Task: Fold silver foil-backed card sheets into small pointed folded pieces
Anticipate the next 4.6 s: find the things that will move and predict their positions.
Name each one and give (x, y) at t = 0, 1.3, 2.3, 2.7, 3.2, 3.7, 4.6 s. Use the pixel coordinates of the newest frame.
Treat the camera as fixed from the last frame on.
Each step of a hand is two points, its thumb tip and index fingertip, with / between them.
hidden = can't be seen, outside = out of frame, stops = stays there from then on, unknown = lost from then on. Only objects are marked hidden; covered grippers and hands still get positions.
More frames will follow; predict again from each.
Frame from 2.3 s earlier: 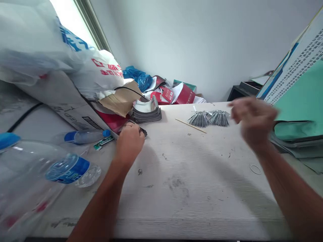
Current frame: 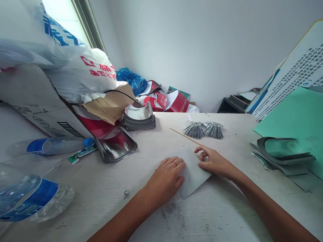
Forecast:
silver foil-backed card sheet: (192, 175) (187, 172) (186, 168) (185, 167) (183, 166) (188, 171) (177, 178)
left hand: (183, 178)/(187, 171) (180, 170)/(184, 166) (179, 169)/(176, 168) (179, 169)/(178, 168) (178, 170)/(180, 169) (179, 173)/(182, 170) (166, 177)/(175, 177)
right hand: (201, 164)/(195, 154) (202, 171)/(188, 171) (191, 162)/(191, 153) (190, 166)/(184, 161) (186, 169)/(179, 155) (188, 165)/(181, 151) (178, 177)/(171, 161)

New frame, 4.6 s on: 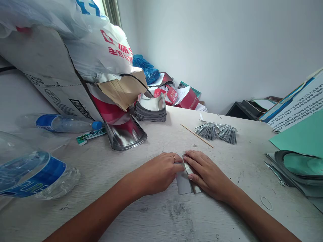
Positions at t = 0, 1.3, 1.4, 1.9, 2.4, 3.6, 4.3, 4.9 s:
left hand: (176, 175)/(185, 177) (176, 175)/(186, 177) (176, 175)/(186, 177) (171, 178)/(189, 173) (172, 181)/(189, 175) (176, 182)/(188, 180) (181, 175)/(180, 180) (185, 186)/(190, 176)
right hand: (188, 177)/(182, 159) (189, 175)/(184, 165) (191, 176)/(185, 167) (189, 180)/(183, 161) (189, 181)/(183, 158) (189, 184)/(183, 160) (192, 178)/(188, 167) (193, 179)/(189, 170)

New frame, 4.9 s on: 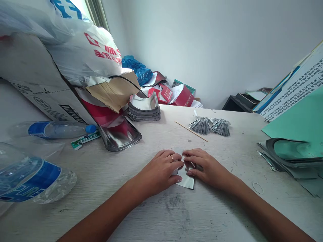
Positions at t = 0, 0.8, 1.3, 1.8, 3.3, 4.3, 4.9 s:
left hand: (180, 180)/(184, 170) (179, 176)/(185, 166) (179, 177)/(185, 165) (178, 177)/(185, 164) (178, 178)/(184, 165) (178, 178)/(184, 166) (178, 173)/(183, 166)
right hand: (188, 173)/(183, 165) (190, 173)/(185, 168) (191, 173)/(184, 166) (190, 173)/(182, 164) (187, 175)/(180, 156) (189, 171)/(190, 168) (188, 181)/(184, 159)

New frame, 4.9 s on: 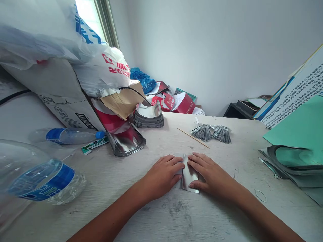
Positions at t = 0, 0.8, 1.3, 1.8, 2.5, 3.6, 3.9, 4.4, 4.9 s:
right hand: (191, 186)/(186, 164) (193, 179)/(195, 177) (198, 169)/(197, 174) (197, 169)/(195, 171) (197, 171)/(194, 167) (199, 188)/(192, 156) (199, 189)/(192, 155) (199, 169)/(195, 163) (197, 165)/(197, 164)

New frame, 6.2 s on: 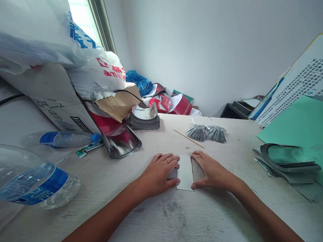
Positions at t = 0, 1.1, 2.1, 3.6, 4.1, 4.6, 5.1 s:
silver foil-backed card sheet: (184, 173) (180, 172) (180, 165) (181, 164) (181, 163) (182, 165) (182, 167)
left hand: (178, 182)/(180, 171) (169, 169)/(179, 163) (171, 170)/(171, 169) (170, 173)/(168, 175) (164, 173)/(168, 176) (163, 174)/(172, 178) (165, 175)/(180, 176)
right hand: (192, 189)/(189, 157) (184, 183)/(180, 165) (192, 169)/(189, 167) (193, 166)/(191, 169) (196, 169)/(192, 173) (197, 170)/(195, 177) (197, 169)/(194, 176)

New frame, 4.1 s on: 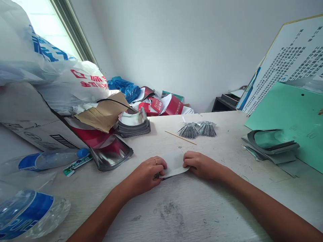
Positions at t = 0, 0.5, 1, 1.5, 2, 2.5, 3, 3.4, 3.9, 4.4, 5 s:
silver foil-backed card sheet: (175, 164) (176, 166) (177, 168) (175, 170) (174, 175) stops
left hand: (159, 178)/(163, 180) (157, 179)/(167, 181) (159, 179)/(175, 178) (161, 181)/(173, 173) (168, 177)/(172, 168) (165, 166)/(170, 163) (164, 164)/(168, 162) (166, 169)/(169, 162) (170, 175)/(173, 163) (175, 181)/(174, 163) (174, 186)/(173, 163)
right hand: (190, 167)/(186, 172) (191, 168)/(190, 176) (191, 167)/(189, 175) (193, 173)/(189, 180) (191, 183)/(178, 191) (193, 184)/(177, 192) (194, 187)/(180, 198) (198, 191)/(178, 200) (181, 180)/(173, 170) (177, 183)/(171, 165) (177, 182)/(172, 165)

